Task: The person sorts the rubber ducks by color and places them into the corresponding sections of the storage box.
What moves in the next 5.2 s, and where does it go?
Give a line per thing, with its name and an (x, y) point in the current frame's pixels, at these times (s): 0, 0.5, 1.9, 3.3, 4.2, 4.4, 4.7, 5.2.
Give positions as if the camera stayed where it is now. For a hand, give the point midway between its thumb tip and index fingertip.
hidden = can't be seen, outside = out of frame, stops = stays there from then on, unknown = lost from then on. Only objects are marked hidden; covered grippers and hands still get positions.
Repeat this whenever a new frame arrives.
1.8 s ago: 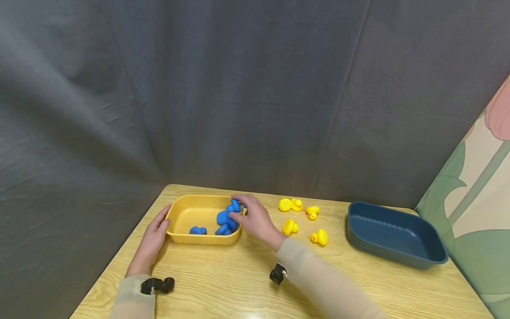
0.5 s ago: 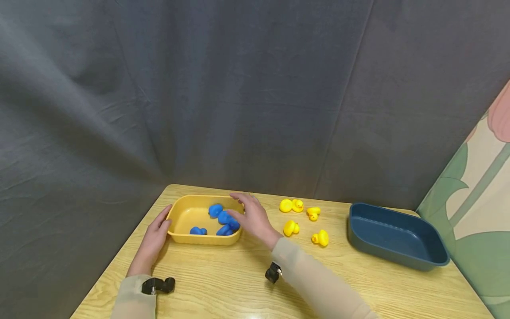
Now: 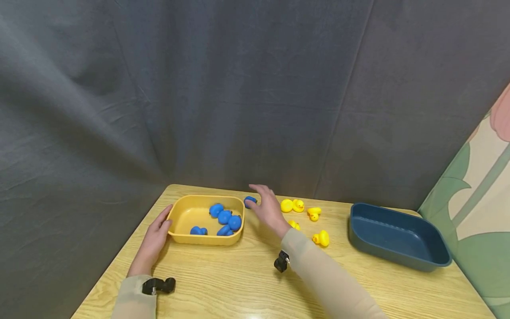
blue rubber duck: (250, 201) (250, 201) (250, 202) (253, 207) (244, 202) (237, 205) (229, 211) (220, 218)
right hand: (253, 194) (255, 197) (254, 204) (256, 209) (248, 202) (241, 206) (233, 211) (227, 217)

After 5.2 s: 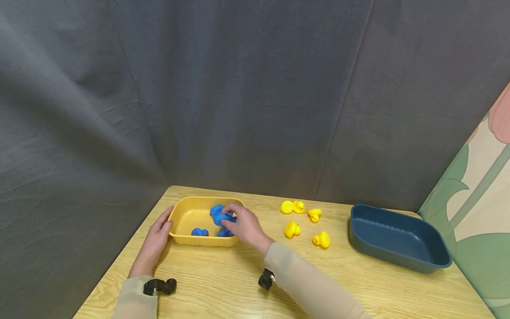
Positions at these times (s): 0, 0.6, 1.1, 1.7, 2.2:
blue rubber duck: (222, 218) (193, 222) stops
left hand: (177, 214) (177, 213) (177, 213) (176, 210) (177, 200)
right hand: (227, 218) (226, 217) (227, 216) (239, 213) (253, 212)

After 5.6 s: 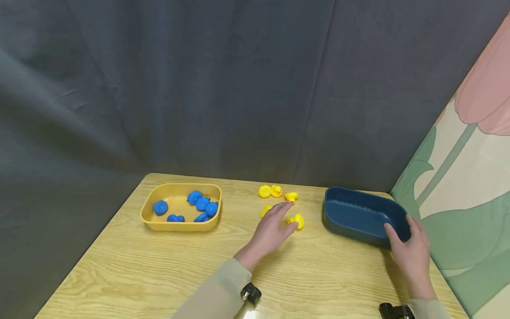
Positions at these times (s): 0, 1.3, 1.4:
dark blue plastic bin: (367, 218) (345, 213) (345, 213)
right hand: (405, 221) (384, 216) (383, 215)

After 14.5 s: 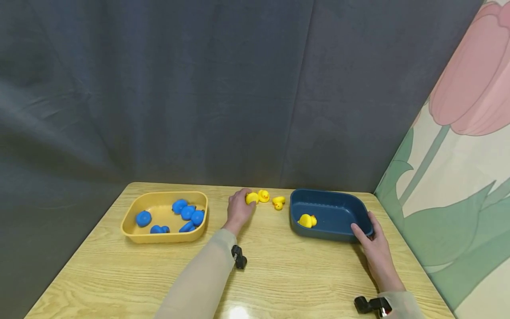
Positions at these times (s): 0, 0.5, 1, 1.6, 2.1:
yellow rubber duck: (252, 198) (252, 200) (253, 200) (267, 199) (287, 207)
left hand: (259, 197) (258, 200) (259, 200) (275, 199) (293, 206)

